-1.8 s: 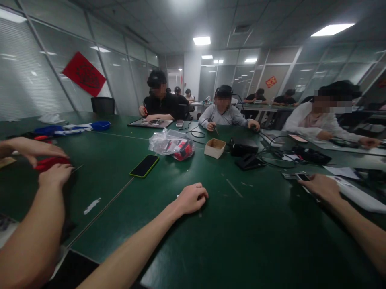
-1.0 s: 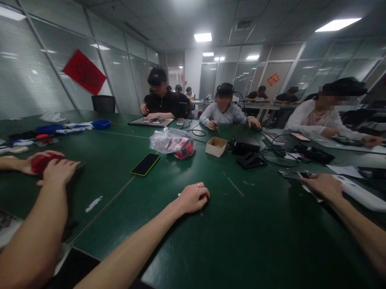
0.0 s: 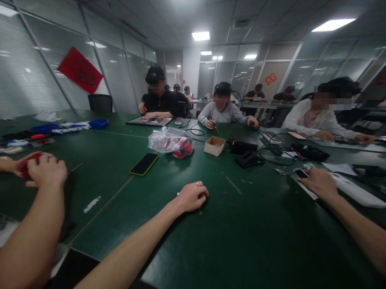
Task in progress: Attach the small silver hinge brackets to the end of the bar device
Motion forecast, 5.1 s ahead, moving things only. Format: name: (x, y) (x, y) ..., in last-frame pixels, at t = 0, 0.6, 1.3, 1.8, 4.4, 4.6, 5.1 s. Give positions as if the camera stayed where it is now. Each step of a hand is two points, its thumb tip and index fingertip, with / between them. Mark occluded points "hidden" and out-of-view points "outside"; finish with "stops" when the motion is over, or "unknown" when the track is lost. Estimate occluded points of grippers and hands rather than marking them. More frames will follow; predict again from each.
silver and black bar device: (307, 184) (306, 183) (305, 184) (307, 184) hidden (311, 177) (313, 180)

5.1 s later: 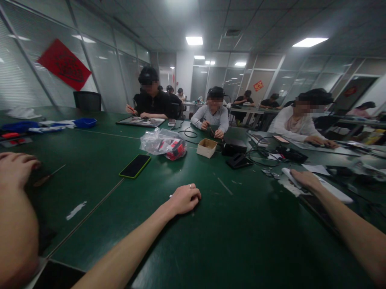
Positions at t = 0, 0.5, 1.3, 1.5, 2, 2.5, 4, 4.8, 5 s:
silver and black bar device: (294, 180) (271, 191) (221, 214) (207, 218) stops

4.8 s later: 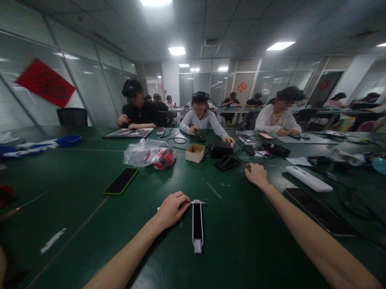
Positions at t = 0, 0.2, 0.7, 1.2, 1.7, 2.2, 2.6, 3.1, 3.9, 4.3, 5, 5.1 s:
bunch of small silver hinge brackets and fasteners: (257, 172) (257, 172) (257, 172) (257, 172) (257, 172) (253, 170) (250, 169) (239, 173) (239, 193) stops
right hand: (246, 169)/(246, 166) (240, 164)/(239, 162) (242, 164)/(239, 161) (242, 165)/(238, 160) (268, 166)/(268, 165) unknown

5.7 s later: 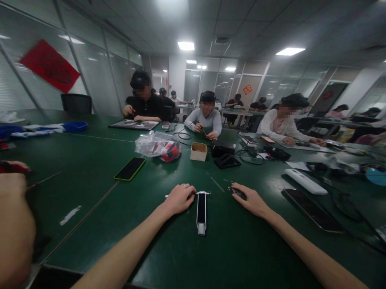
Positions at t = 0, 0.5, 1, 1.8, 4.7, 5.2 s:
right hand: (235, 194)/(231, 186) (228, 197)/(226, 184) (238, 197)/(234, 188) (246, 193)/(239, 189) unknown

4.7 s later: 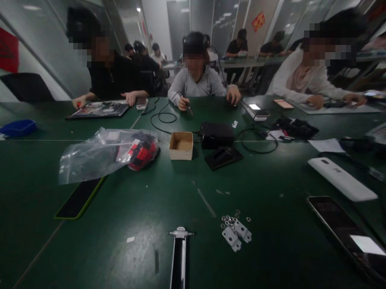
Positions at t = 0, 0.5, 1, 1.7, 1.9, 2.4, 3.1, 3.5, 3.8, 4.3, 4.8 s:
silver and black bar device: (179, 263) (179, 263) (179, 263) (211, 276) (210, 279) (209, 287) outside outside outside (207, 288) (207, 286)

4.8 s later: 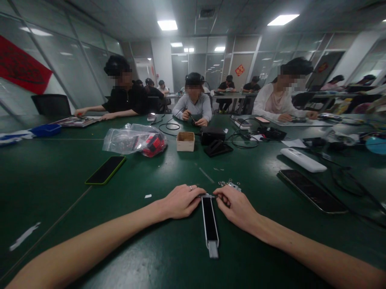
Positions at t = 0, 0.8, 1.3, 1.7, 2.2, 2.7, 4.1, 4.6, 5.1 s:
small silver nut: hidden hidden hidden hidden hidden hidden (238, 184) (219, 183) (215, 196)
right hand: (218, 199)/(213, 197) (216, 201)/(214, 198) (214, 202)/(212, 195) (216, 200)/(213, 198) (215, 201)/(210, 195) (214, 200)/(208, 195) (241, 183)/(241, 186) (224, 186)/(224, 188) (218, 197)/(217, 200)

